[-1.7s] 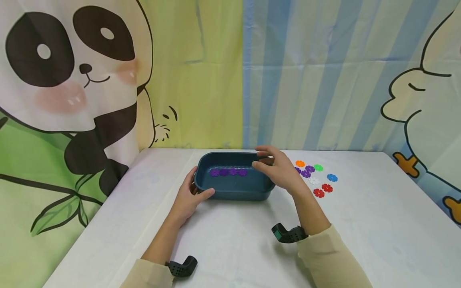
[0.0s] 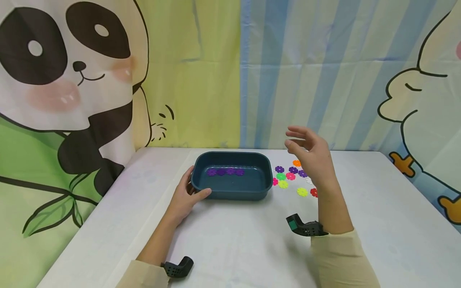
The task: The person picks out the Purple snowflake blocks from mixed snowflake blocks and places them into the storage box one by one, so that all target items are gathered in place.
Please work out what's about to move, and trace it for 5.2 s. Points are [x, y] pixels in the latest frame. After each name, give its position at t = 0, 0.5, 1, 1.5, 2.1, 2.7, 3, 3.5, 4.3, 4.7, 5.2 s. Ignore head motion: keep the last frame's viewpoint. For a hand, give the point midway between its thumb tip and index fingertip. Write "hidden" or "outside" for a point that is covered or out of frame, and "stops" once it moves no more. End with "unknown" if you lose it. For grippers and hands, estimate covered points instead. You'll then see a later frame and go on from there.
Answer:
purple snowflake block: [303, 174] [303, 174] [303, 174] [303, 174] [303, 174] [303, 172] [303, 173] [303, 174] [302, 169] [303, 162] [306, 155]
right hand: [286, 133] [297, 134] [304, 137] [309, 150] [306, 167] [302, 173] [302, 173] [303, 176] [301, 171] [304, 161] [308, 153]

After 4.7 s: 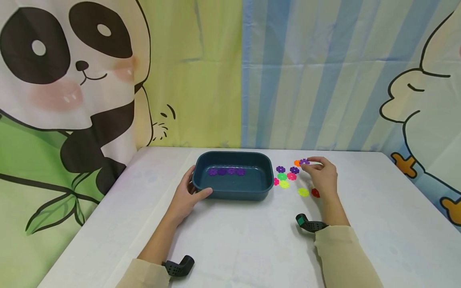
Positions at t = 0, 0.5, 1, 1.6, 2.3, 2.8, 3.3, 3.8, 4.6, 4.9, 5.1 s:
purple snowflake block: [305, 162] [307, 155] [308, 149] [307, 142] [295, 140] [280, 141] [263, 144] [249, 148] [231, 157] [222, 162] [218, 168]
right hand: [305, 161] [309, 153] [310, 148] [309, 140] [295, 138] [280, 139] [263, 143] [249, 147] [229, 156] [220, 163] [217, 169]

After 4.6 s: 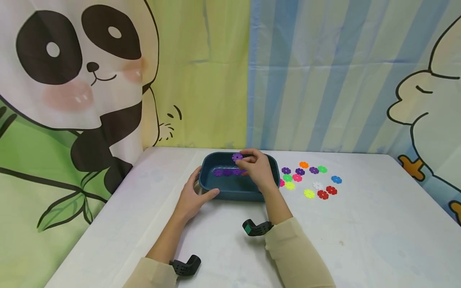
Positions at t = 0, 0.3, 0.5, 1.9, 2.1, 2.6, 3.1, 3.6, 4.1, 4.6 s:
purple snowflake block: [237, 158] [228, 163] [225, 168] [217, 177] stops
right hand: [236, 157] [226, 163] [223, 170] [215, 178] [215, 178] [225, 172] [227, 167] [233, 159] [247, 147] [264, 139]

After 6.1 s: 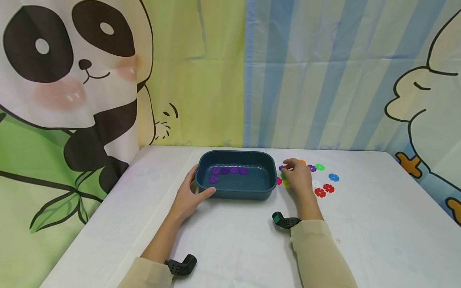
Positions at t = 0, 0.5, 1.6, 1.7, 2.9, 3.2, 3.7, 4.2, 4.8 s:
purple snowflake block: [283, 168] [283, 168] [284, 164] [284, 164] [286, 144] [280, 142] [265, 144] [250, 149] [239, 156]
right hand: [283, 166] [283, 168] [284, 164] [285, 163] [286, 142] [281, 141] [265, 142] [249, 148] [238, 156]

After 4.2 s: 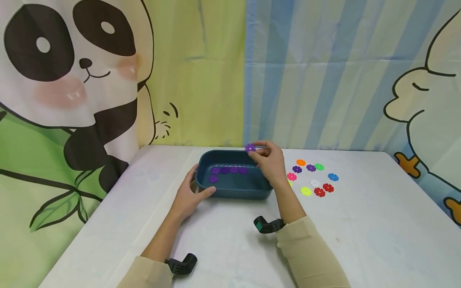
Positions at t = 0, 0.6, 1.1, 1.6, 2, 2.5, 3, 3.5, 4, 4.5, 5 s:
purple snowflake block: [250, 148] [240, 156] [231, 166] [229, 171] [228, 175] [226, 180] stops
right hand: [249, 148] [238, 155] [229, 167] [227, 173] [226, 176] [225, 178] [223, 176] [228, 173] [233, 165] [236, 155] [250, 147]

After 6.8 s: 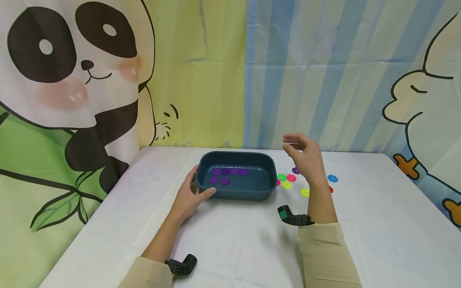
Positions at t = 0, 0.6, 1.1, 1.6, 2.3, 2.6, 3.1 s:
right hand: [283, 141] [286, 144] [294, 151] [304, 160] [298, 169] stops

